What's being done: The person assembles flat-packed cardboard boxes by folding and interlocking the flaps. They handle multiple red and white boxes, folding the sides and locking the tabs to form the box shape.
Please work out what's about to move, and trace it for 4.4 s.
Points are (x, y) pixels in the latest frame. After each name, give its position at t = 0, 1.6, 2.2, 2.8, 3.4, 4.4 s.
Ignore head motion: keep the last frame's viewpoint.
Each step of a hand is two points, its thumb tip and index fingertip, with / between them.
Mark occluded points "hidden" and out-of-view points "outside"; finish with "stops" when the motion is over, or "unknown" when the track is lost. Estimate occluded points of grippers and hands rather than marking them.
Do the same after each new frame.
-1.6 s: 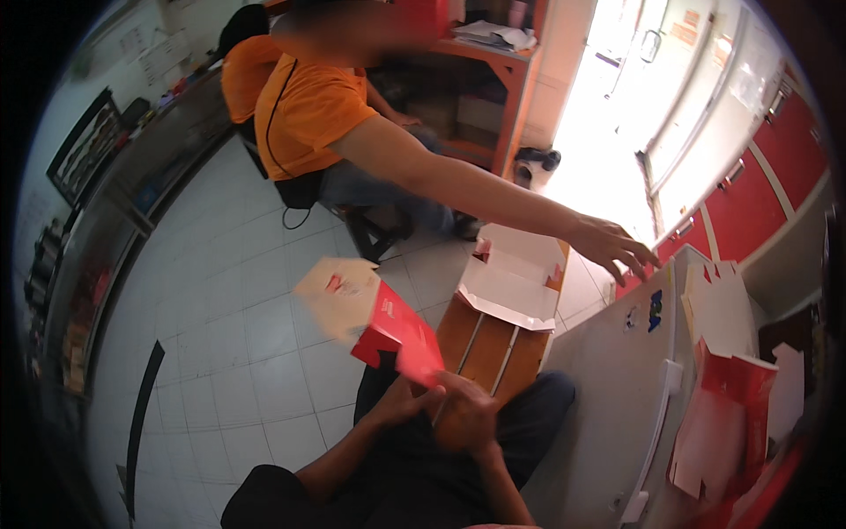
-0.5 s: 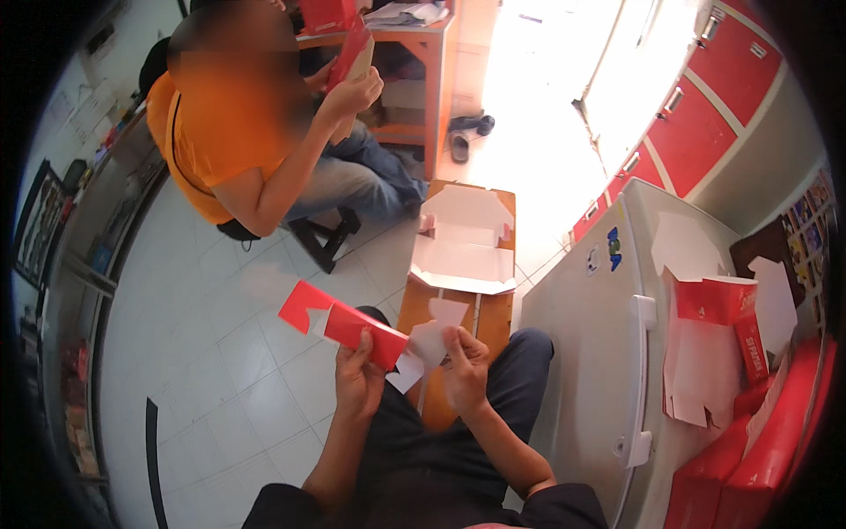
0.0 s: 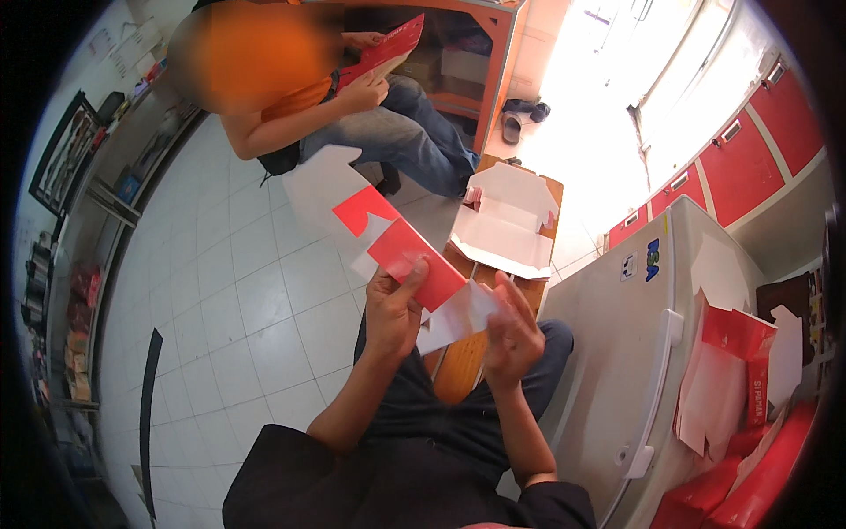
red and white cardboard box: (397, 251) (448, 371) (449, 368) (456, 366) (499, 324) (474, 343)
left hand: (419, 266)/(419, 251) (439, 360)/(441, 340) (435, 352)/(435, 327) (458, 350)/(457, 317) (442, 359)/(452, 334) (467, 378)/(485, 367)
right hand: (482, 312)/(483, 290) (476, 352)/(473, 342) (456, 373)/(464, 355) (441, 394)/(466, 350) (566, 343)/(554, 326) (525, 353)/(534, 345)

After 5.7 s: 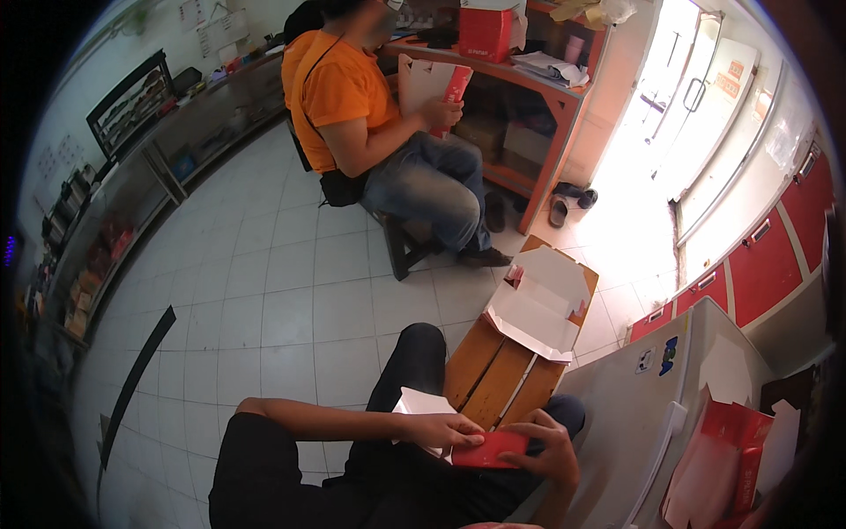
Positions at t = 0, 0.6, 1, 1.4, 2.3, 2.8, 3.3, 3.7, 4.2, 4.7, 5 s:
red and white cardboard box: (469, 440) (466, 443) (486, 362) (466, 366) (489, 370) (484, 448) (473, 387) (464, 326) (502, 363) (491, 366) (493, 378)
left hand: (484, 441)/(481, 453) (482, 455)/(489, 455) (482, 375)/(490, 373) (492, 381)/(502, 381) (494, 381)/(503, 381) (429, 422)/(464, 423) (404, 387)/(444, 364) (410, 361)/(442, 335) (442, 395)/(449, 336) (451, 413)/(471, 384) (451, 409)/(472, 386)
right hand: (504, 452)/(509, 428) (502, 434)/(499, 425) (483, 425)/(501, 418) (496, 394)/(518, 373) (497, 374)/(520, 358) (526, 385)/(516, 369) (534, 393)/(525, 390) (536, 405)/(549, 384) (494, 433)/(550, 384) (499, 425)/(511, 392) (493, 422)/(493, 405)

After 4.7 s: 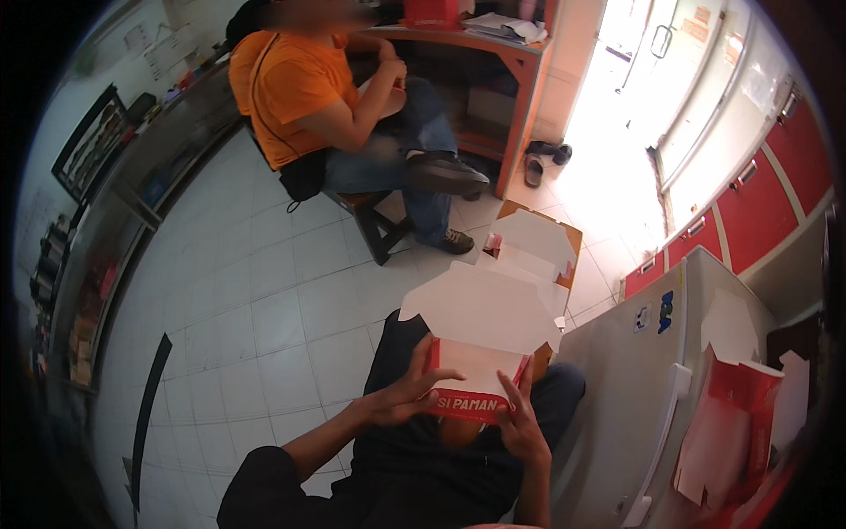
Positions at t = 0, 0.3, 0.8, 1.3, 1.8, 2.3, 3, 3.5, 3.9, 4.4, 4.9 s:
red and white cardboard box: (477, 346) (487, 355) (494, 358) (481, 356) (484, 358) stops
red and white cardboard box: (530, 255) (530, 255) (530, 255) (508, 261) (512, 260) (517, 262) (513, 254) (518, 254) (532, 240) (564, 244) (534, 241)
left hand: (442, 400)/(458, 368) (447, 391)/(465, 365) (455, 398)/(459, 378) (456, 358)/(451, 343) (453, 351)/(452, 333) (453, 350)/(453, 334) (454, 351)/(453, 334) (456, 352)/(456, 336) (456, 351)/(455, 336) (454, 352)/(455, 340) (453, 352)/(454, 344)
right hand: (495, 405)/(502, 370) (491, 400)/(489, 382) (557, 290)/(554, 283) (521, 316)/(515, 293) (525, 313)/(522, 292) (544, 277)/(540, 273) (548, 277)/(545, 274) (549, 283)/(543, 266) (557, 267)/(557, 263) (572, 264)/(571, 261) (547, 266)/(547, 262)

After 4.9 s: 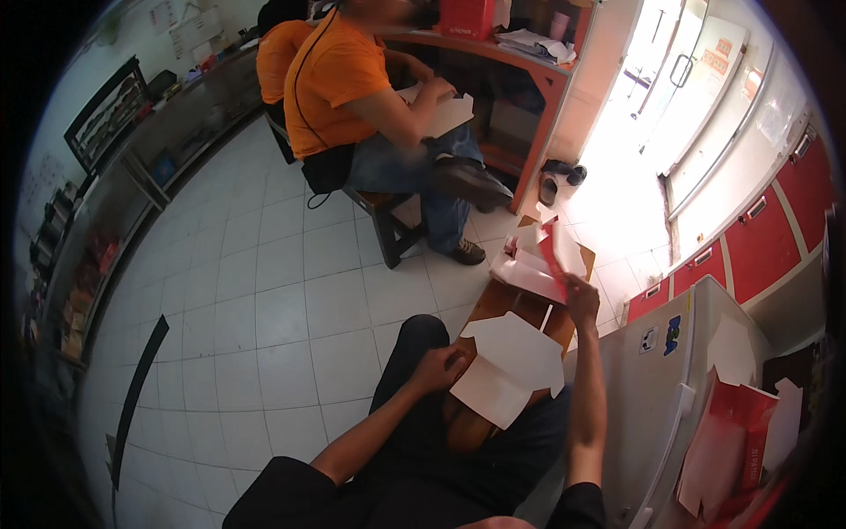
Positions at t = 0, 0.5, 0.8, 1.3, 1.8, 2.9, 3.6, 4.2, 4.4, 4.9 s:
red and white cardboard box: (558, 258) (557, 264) (550, 267) (548, 265) (537, 266) (458, 286) (398, 336) (407, 318) (369, 326) (384, 349)
left hand: (464, 360)/(465, 353) (466, 357)/(469, 354) (518, 309)/(518, 307) (535, 334)/(534, 327) (533, 333)/(534, 325) (411, 313)/(414, 286) (347, 329)/(332, 308) (354, 332)/(352, 320) (364, 329)/(363, 322) (364, 334)/(366, 334)
right hand: (561, 284)/(561, 280) (566, 282)/(567, 278) (558, 292)/(559, 287) (551, 296)/(551, 291) (545, 304)/(545, 299) (495, 364)/(499, 334) (467, 340)/(467, 328) (384, 394)/(383, 351) (392, 391)/(408, 342) (412, 382)/(418, 347)

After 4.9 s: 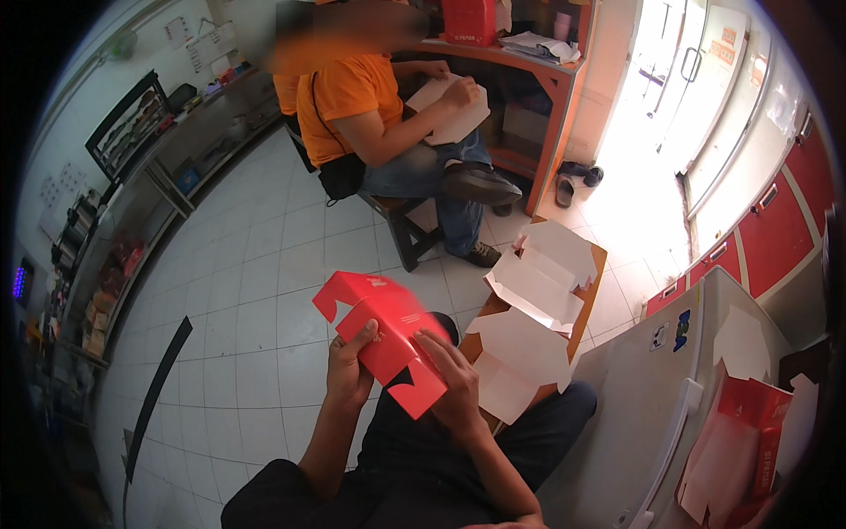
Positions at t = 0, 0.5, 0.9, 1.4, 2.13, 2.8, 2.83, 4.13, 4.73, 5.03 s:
red and white cardboard box: (386, 337) (377, 337) (382, 338) (393, 343) (390, 326) (381, 328) (380, 326) (412, 356) (398, 366) (395, 386)
left hand: (368, 323)/(370, 323) (369, 324)/(378, 319) (374, 324)/(381, 320) (375, 327)/(380, 319) (383, 332)/(384, 316) (357, 346)/(380, 321) (357, 348)/(379, 322) (374, 356)/(384, 348) (379, 351)/(390, 343) (383, 369)/(394, 355)
right hand: (411, 370)/(417, 336) (418, 379)/(426, 340) (425, 380)/(431, 342) (452, 362)/(452, 354) (420, 380)/(429, 348) (400, 363)/(415, 337) (399, 361)/(415, 336) (418, 342)/(423, 331) (405, 373)/(413, 347) (400, 389)/(397, 373)

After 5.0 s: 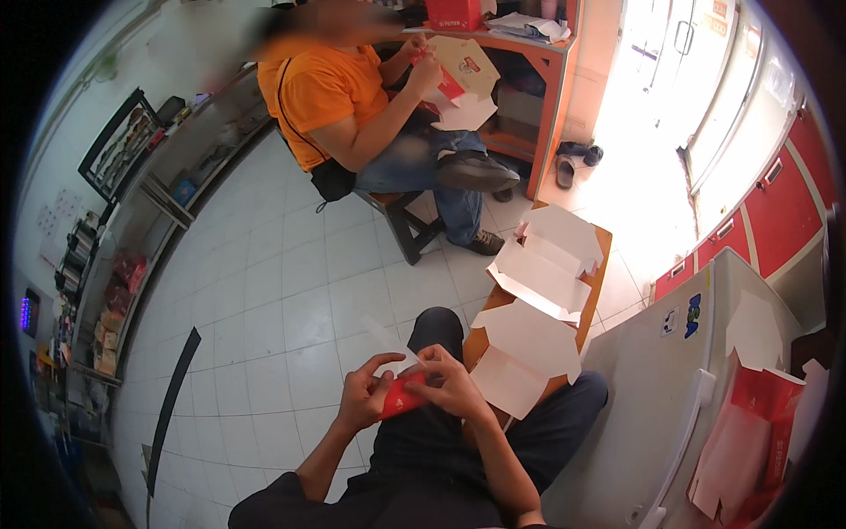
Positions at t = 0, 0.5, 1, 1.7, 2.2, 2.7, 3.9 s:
red and white cardboard box: (402, 389) (399, 367) (419, 342) (409, 340) (394, 366) (388, 390) (387, 402)
left hand: (389, 373)/(399, 358) (304, 373)/(365, 355) (377, 392)/(375, 367) (367, 384)/(363, 365) (358, 396)/(358, 389) (360, 395)/(369, 399) (370, 408)/(376, 406)
right hand: (407, 391)/(404, 376) (421, 392)/(440, 348) (494, 342)/(468, 337) (487, 330)/(473, 315) (369, 381)/(368, 363) (379, 405)/(373, 380) (389, 394)/(387, 390)

